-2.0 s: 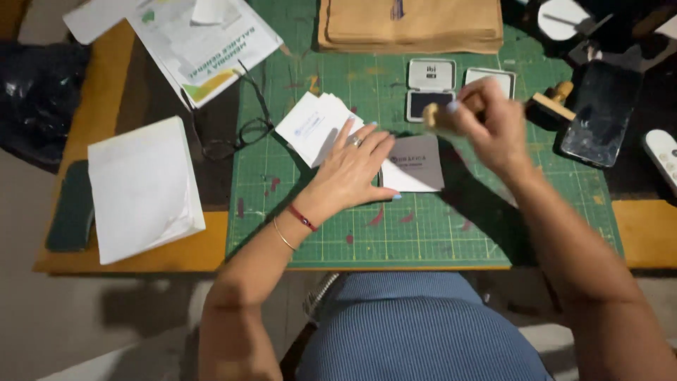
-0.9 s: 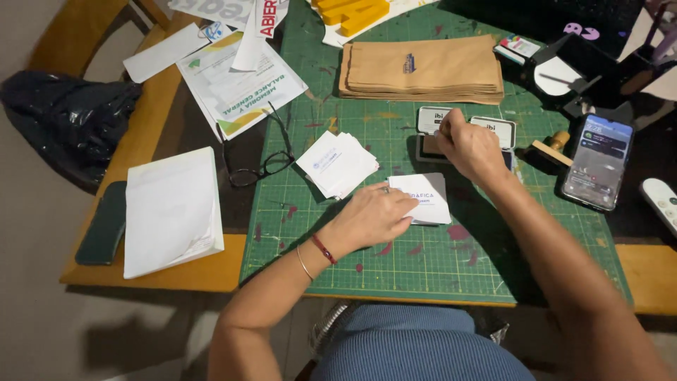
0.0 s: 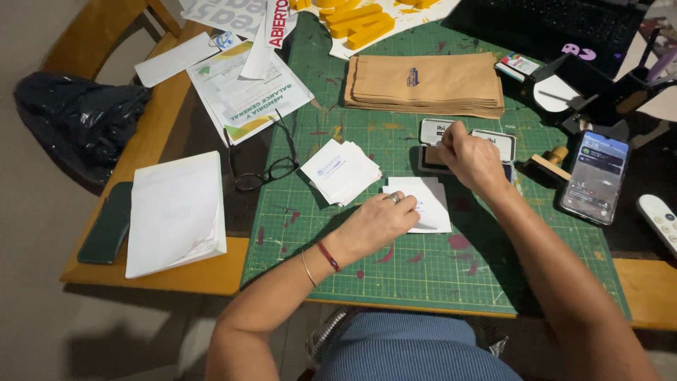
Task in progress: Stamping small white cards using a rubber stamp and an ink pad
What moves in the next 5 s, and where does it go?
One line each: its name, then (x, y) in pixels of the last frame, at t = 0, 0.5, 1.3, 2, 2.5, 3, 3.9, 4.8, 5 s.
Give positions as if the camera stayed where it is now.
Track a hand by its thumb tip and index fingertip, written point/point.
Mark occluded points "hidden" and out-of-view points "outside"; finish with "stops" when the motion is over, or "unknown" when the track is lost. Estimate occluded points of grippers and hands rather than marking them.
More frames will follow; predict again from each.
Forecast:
wooden rubber stamp: (441, 153) (442, 154) (441, 154) (441, 154) (444, 156) (446, 178) (423, 206) (425, 198) (461, 167)
small white card: (415, 202) (381, 157) (341, 170) (335, 169) stops
left hand: (408, 210)/(406, 218) (376, 170)/(384, 165) (362, 188)/(353, 174) (408, 239)/(407, 173) (407, 243)/(408, 172) (407, 240)/(408, 170) (406, 239)/(409, 169) (409, 239)/(411, 174) (412, 244)/(419, 186)
right hand: (441, 149)/(452, 142) (441, 148)/(453, 141) (441, 150)/(453, 143) (440, 149)/(453, 142) (443, 153)/(454, 141) (444, 173)/(451, 163) (416, 203)/(424, 189) (424, 196)/(431, 183) (460, 165)/(468, 152)

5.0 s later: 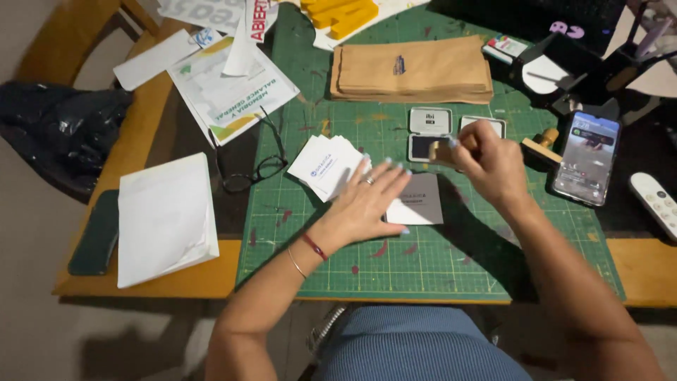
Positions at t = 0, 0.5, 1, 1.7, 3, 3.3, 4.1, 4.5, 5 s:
wooden rubber stamp: (452, 151) (469, 137) (471, 133) (470, 127) (434, 138) (432, 141) (411, 192) (412, 192) (458, 145)
small white card: (414, 199) (412, 197) (384, 149) (335, 161) (328, 165) stops
left hand: (406, 232)/(410, 174) (405, 223)/(413, 190) (369, 168)/(379, 157) (363, 190)/(353, 158) (399, 226)/(400, 175) (400, 228)/(400, 168) (398, 225)/(397, 157) (400, 227)/(400, 159) (399, 227)/(412, 190)
right hand: (450, 149)/(458, 136) (469, 131)/(479, 122) (469, 130)/(479, 121) (470, 121)/(478, 112) (431, 133)/(444, 127) (431, 136)/(444, 128) (409, 194)/(418, 179) (410, 192)/(416, 178) (461, 137)/(470, 128)

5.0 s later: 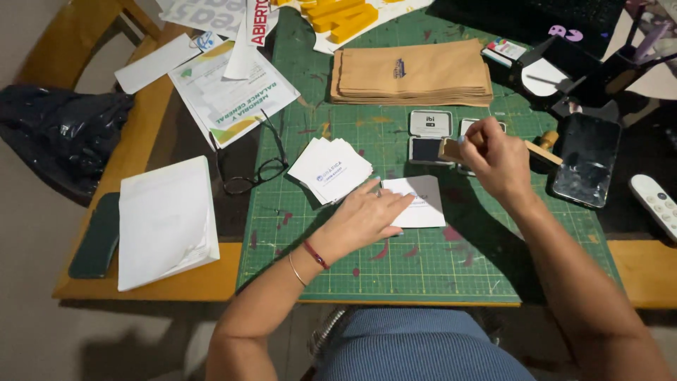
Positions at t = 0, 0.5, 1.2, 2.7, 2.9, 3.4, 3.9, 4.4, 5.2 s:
wooden rubber stamp: (458, 150) (456, 151) (460, 150) (454, 151) (453, 152) (453, 151) (440, 141) (430, 145) (427, 148)
small white card: (414, 201) (412, 204) (328, 135) (336, 166) (337, 167) (336, 166) (330, 170) stops
left hand: (399, 232)/(412, 195) (401, 229)/(409, 206) (324, 151)/(325, 144) (361, 198)/(333, 134) (353, 193)/(335, 135) (362, 189)/(346, 134) (390, 201)/(395, 174) (395, 213)/(399, 186) (397, 214)/(400, 186)
right hand: (460, 143)/(470, 134) (457, 148)/(466, 137) (464, 145)/(471, 135) (456, 149)/(463, 138) (454, 149)/(462, 137) (453, 149)/(461, 137) (439, 136)/(447, 125) (431, 140)/(442, 132) (428, 141)/(439, 133)

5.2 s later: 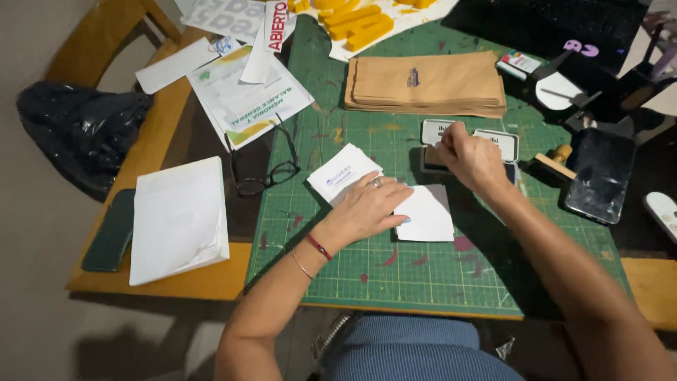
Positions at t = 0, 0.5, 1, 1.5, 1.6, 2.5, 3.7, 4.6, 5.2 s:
wooden rubber stamp: (441, 155) (442, 152) (448, 155) (420, 203) (422, 205) (438, 190) (451, 178) (476, 161) (480, 158)
small white card: (424, 213) (424, 213) (424, 213) (424, 213) (424, 213) (424, 213) (424, 213) (424, 200) (350, 175)
left hand: (409, 219)/(412, 191) (407, 217)/(411, 191) (401, 205)/(406, 180) (387, 193)/(397, 176) (399, 205)/(402, 176) (418, 240)/(414, 165) (412, 235)/(415, 170) (407, 215)/(410, 209) (332, 186)/(332, 197)
right hand: (442, 147)/(454, 140) (442, 148)/(453, 139) (449, 151)/(460, 142) (421, 206)/(426, 192) (424, 204)/(430, 189) (439, 187)/(444, 175) (452, 180)/(456, 167) (479, 155)/(488, 147) (488, 152)/(493, 149)

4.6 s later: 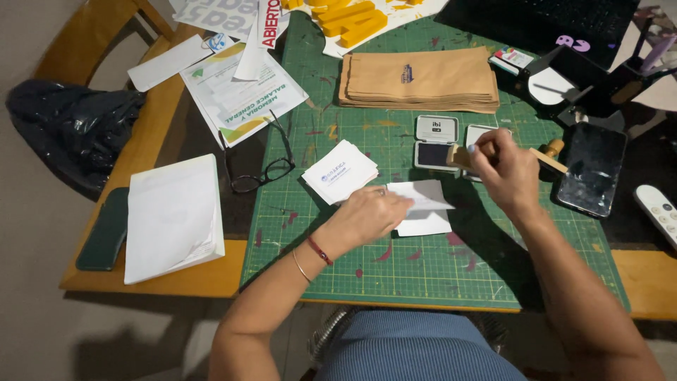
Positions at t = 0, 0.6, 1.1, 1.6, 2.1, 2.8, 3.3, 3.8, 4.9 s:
wooden rubber stamp: (470, 157) (473, 153) (443, 147) (437, 148) (436, 148) (429, 181) (420, 197) (417, 203) (462, 159)
small white card: (419, 196) (345, 172) (341, 166) (338, 170) stops
small white card: (424, 220) (424, 220) (424, 220) (424, 220) (424, 220) (424, 220) (424, 220) (424, 220) (417, 202)
left hand: (402, 211)/(405, 205) (327, 183)/(328, 194) (375, 187)/(370, 160) (411, 240)/(407, 182) (409, 236)/(410, 177) (400, 237)/(401, 164) (403, 234)/(403, 166) (405, 234)/(407, 168) (412, 226)/(417, 201)
right hand: (473, 151)/(481, 142) (481, 147)/(487, 144) (441, 144)/(453, 138) (437, 140)/(448, 135) (437, 144)/(446, 135) (429, 175)/(437, 160) (417, 196)/(427, 184) (416, 206)/(426, 190) (465, 156)/(473, 147)

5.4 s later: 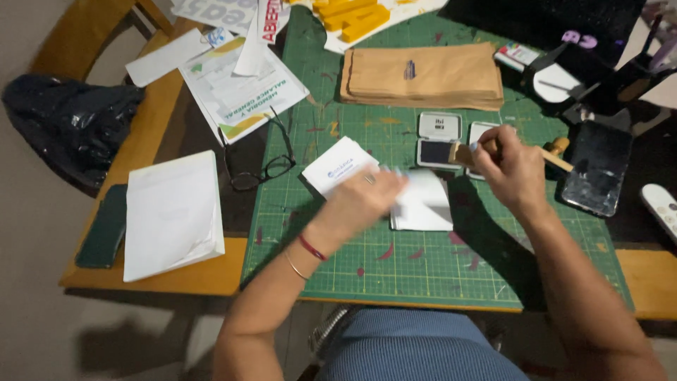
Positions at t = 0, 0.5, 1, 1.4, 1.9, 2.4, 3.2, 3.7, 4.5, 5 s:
wooden rubber stamp: (471, 153) (469, 156) (463, 148) (490, 156) (489, 158) (495, 152) (494, 155) (494, 152) (489, 152) (423, 197)
small white card: (407, 190) (346, 168) stops
left hand: (390, 190)/(403, 183) (347, 187)/(331, 184) (394, 201)/(394, 170) (400, 206)/(403, 177) (407, 232)/(412, 177) (407, 232)/(413, 178) (407, 231)/(412, 176) (407, 232)/(411, 176) (406, 235)/(407, 170) (405, 234)/(407, 171)
right hand: (474, 150)/(481, 140) (478, 153)/(483, 145) (470, 139)/(478, 134) (494, 148)/(506, 142) (494, 149)/(505, 144) (502, 144)/(513, 140) (499, 147)/(512, 143) (500, 146)/(511, 140) (497, 147)/(505, 139) (423, 197)/(428, 182)

